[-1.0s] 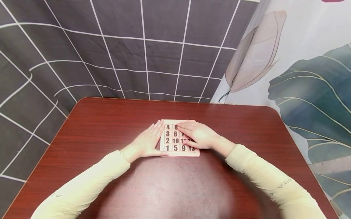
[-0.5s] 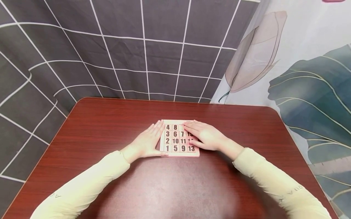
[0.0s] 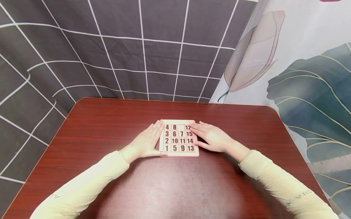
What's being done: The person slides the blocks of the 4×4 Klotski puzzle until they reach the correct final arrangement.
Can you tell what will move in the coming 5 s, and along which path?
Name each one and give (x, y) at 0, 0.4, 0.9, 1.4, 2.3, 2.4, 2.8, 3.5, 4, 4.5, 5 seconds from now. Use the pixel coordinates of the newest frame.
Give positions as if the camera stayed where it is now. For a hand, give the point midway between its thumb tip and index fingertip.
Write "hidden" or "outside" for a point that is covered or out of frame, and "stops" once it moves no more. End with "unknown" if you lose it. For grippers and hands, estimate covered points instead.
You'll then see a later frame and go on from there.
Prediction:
number 14 puzzle tile: (190, 141) (190, 141) (190, 141) (190, 141) (190, 141) (190, 141) (190, 140) (189, 133) stops
right hand: (194, 137) (188, 137) (194, 140) (195, 143) (193, 135) (193, 135) (195, 145) (194, 141) (196, 154) (195, 153) (193, 154)

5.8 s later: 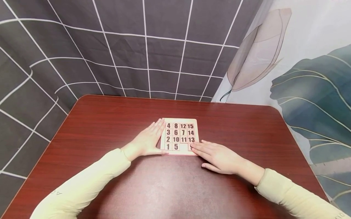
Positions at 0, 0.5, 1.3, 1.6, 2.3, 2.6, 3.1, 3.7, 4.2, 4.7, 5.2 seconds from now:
number 1 puzzle tile: (168, 147) (168, 147) (168, 147) (168, 147) (176, 147) stops
number 2 puzzle tile: (168, 139) (168, 139) (168, 139) (168, 139) (168, 139) (168, 139) (168, 140) (168, 147) stops
number 3 puzzle tile: (168, 132) (168, 132) (168, 132) (168, 132) (168, 132) (168, 132) (168, 132) (168, 132) (169, 133) (168, 139) (168, 139)
right hand: (199, 158) (185, 159) (189, 158) (180, 157) (185, 157) (181, 154) (176, 152) (176, 153) (175, 142) (176, 150) (176, 138)

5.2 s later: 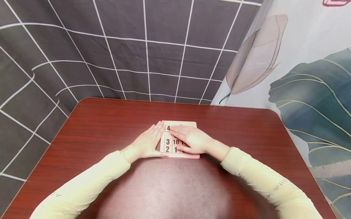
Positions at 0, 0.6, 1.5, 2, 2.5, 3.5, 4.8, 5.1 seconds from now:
number 15 puzzle tile: (190, 128) (190, 128) hidden hidden hidden hidden (182, 129) (183, 129)
number 8 puzzle tile: (176, 128) (176, 128) (175, 128) (169, 128) stops
right hand: (175, 141) (174, 142) (181, 137) (174, 137) (182, 136) (180, 137) (187, 137) (193, 141)

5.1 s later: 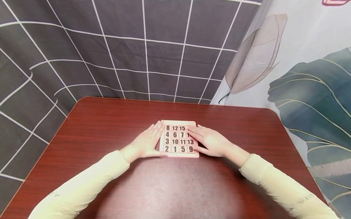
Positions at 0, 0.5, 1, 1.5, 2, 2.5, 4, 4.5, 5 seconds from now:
number 5 puzzle tile: (183, 149) (183, 149) (183, 149) (183, 149) (183, 149) (183, 149) (183, 149) (190, 149) (191, 149)
right hand: (192, 140) (194, 140) (193, 136) (196, 150) (195, 143) (195, 149) (191, 161) (196, 161) (195, 162)

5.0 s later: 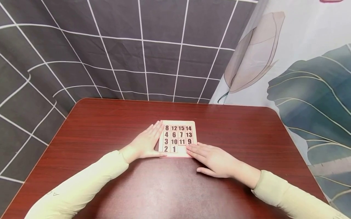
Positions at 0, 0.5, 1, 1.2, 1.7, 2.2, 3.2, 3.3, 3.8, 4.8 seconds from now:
number 1 puzzle tile: (174, 149) (175, 149) (182, 149) (182, 149) hidden hidden hidden hidden hidden hidden
number 2 puzzle tile: (166, 149) (166, 149) (166, 149) (166, 149) (166, 149) (170, 149) (174, 150) stops
number 3 puzzle tile: (166, 142) (166, 142) (166, 142) (166, 142) (166, 142) (166, 142) (166, 142) (166, 143) (166, 149) (166, 149)
right hand: (194, 161) (181, 162) (189, 162) (189, 162) (178, 161) (178, 159) (174, 152) (174, 153) (175, 159) (173, 152)

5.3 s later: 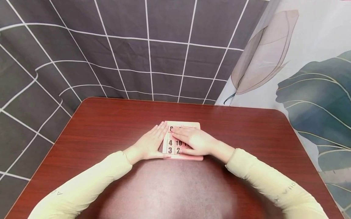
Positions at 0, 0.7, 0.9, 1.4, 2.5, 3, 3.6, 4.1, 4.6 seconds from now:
number 15 puzzle tile: (186, 130) (186, 130) (186, 130) hidden hidden (183, 129) (179, 129) stops
number 14 puzzle tile: (194, 130) (194, 130) (194, 130) hidden hidden hidden hidden (192, 130) (186, 129)
right hand: (177, 143) (176, 141) (177, 145) (182, 140) (185, 139) (187, 139) (189, 138) (198, 140) (192, 139)

